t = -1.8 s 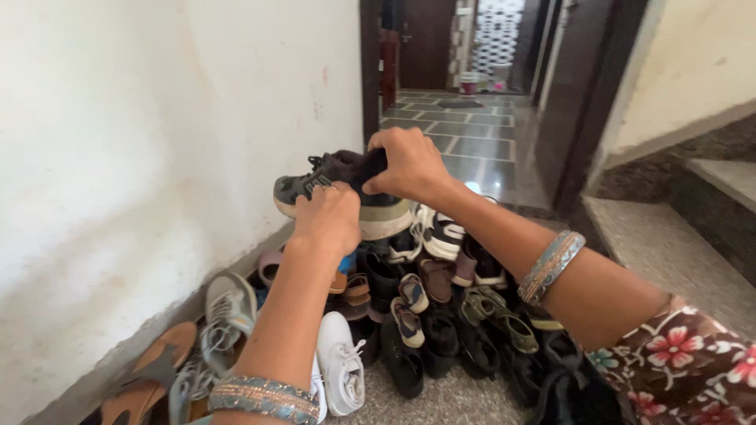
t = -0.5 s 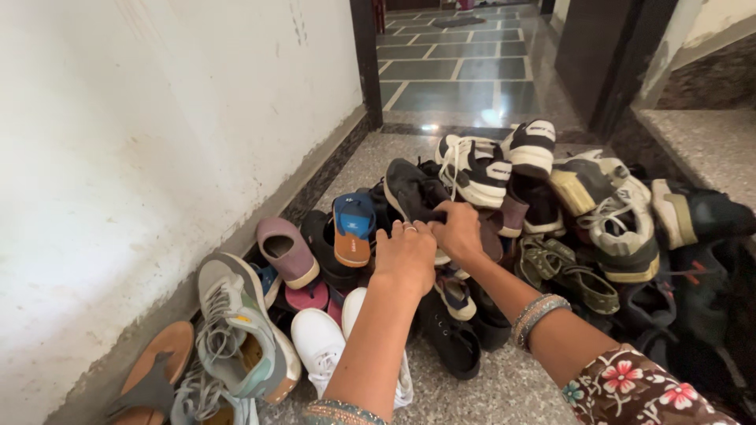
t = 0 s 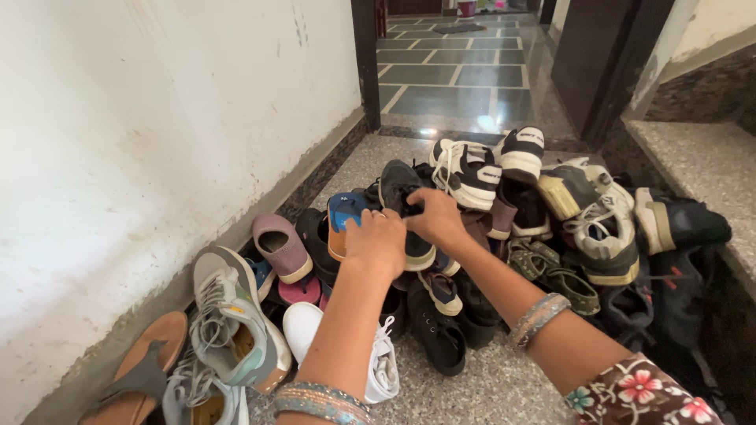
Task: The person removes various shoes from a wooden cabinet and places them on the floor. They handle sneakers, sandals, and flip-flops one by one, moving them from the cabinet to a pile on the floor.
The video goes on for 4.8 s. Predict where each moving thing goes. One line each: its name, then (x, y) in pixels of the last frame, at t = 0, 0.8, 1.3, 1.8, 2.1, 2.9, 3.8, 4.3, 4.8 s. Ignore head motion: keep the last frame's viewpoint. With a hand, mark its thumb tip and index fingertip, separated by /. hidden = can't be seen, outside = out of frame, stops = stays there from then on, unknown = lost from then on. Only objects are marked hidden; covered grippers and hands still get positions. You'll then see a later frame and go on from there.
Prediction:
black sneaker with beige sole: (405, 209) (398, 265) stops
left hand: (394, 239)/(385, 212) (64, 253)/outside unknown
right hand: (405, 221)/(412, 199) outside/(28, 116) unknown

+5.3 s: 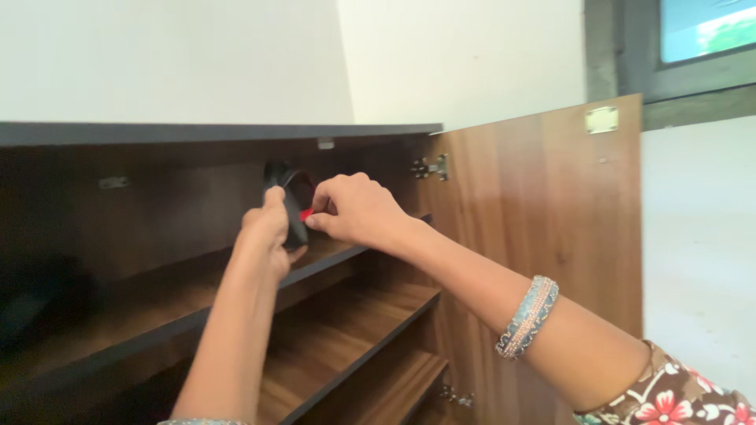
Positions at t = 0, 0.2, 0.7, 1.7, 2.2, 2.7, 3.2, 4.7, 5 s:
black flip-flop with red and black strap: (288, 204) (333, 189) (442, 175) outside hidden hidden hidden hidden hidden
left hand: (277, 188)/(289, 208) (324, 180)/(339, 193) (468, 170)/(476, 178) outside unknown
right hand: (311, 224)/(321, 215) (362, 206)/(367, 208) (510, 171)/(507, 180) outside unknown

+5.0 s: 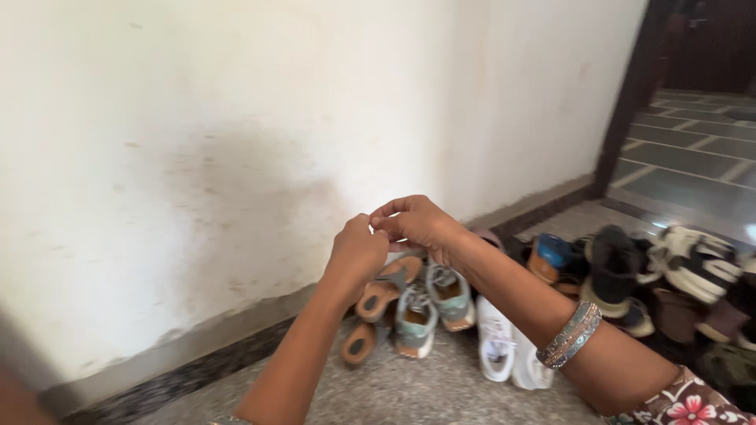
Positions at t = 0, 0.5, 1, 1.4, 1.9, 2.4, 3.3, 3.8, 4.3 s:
left hand: (380, 232)/(377, 227) outside/(4, 305) unknown
right hand: (373, 222)/(373, 224) outside unknown

